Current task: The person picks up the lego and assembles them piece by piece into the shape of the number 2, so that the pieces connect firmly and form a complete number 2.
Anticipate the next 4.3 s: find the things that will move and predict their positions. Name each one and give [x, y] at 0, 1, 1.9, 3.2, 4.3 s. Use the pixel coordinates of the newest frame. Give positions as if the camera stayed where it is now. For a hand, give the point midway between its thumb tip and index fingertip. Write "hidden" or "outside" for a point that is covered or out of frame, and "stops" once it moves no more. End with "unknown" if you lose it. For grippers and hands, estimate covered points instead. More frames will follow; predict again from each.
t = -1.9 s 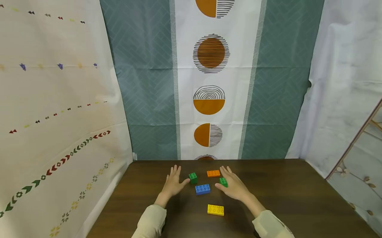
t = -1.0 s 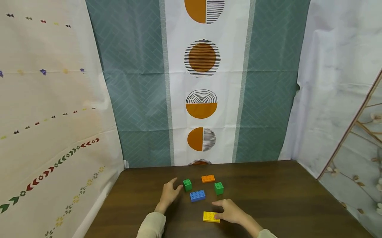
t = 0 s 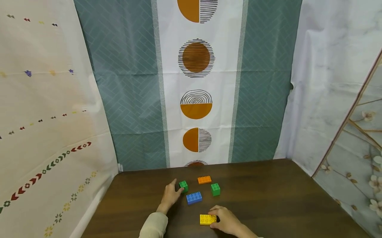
green square lego brick: [183, 186] [184, 185] [191, 194] [204, 216] [206, 218]
left hand: [178, 184] [181, 186] [188, 195] [203, 217] [205, 221]

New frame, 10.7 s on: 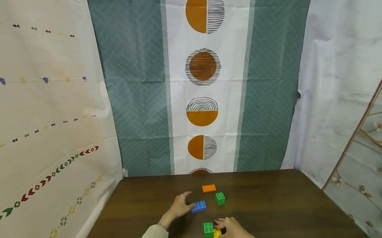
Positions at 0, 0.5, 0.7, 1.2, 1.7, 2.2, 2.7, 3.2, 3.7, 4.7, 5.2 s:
blue lego brick: [198, 206] [199, 207] [200, 207] [199, 207] [196, 203] [203, 206] [209, 213] [212, 222] stops
left hand: [192, 200] [194, 208] [194, 208] [194, 208] [192, 205] [198, 208] [205, 216] [207, 224] stops

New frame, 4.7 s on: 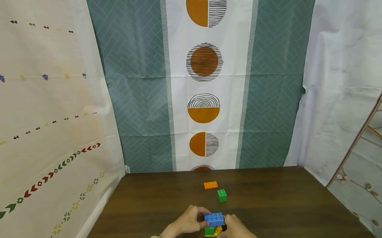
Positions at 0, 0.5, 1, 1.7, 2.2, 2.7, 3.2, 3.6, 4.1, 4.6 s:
right hand: [215, 232] [215, 232] [214, 232] [215, 231] [214, 231] [215, 231] [216, 232] [217, 231] [228, 223] [228, 202]

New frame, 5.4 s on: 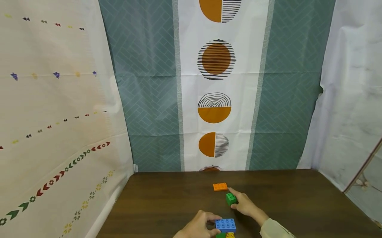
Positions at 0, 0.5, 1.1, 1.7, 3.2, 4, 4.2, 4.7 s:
green square lego brick: [231, 199] [233, 203] [239, 208] [235, 208] [232, 216] stops
right hand: [228, 198] [228, 203] [235, 206] [232, 207] [226, 216] stops

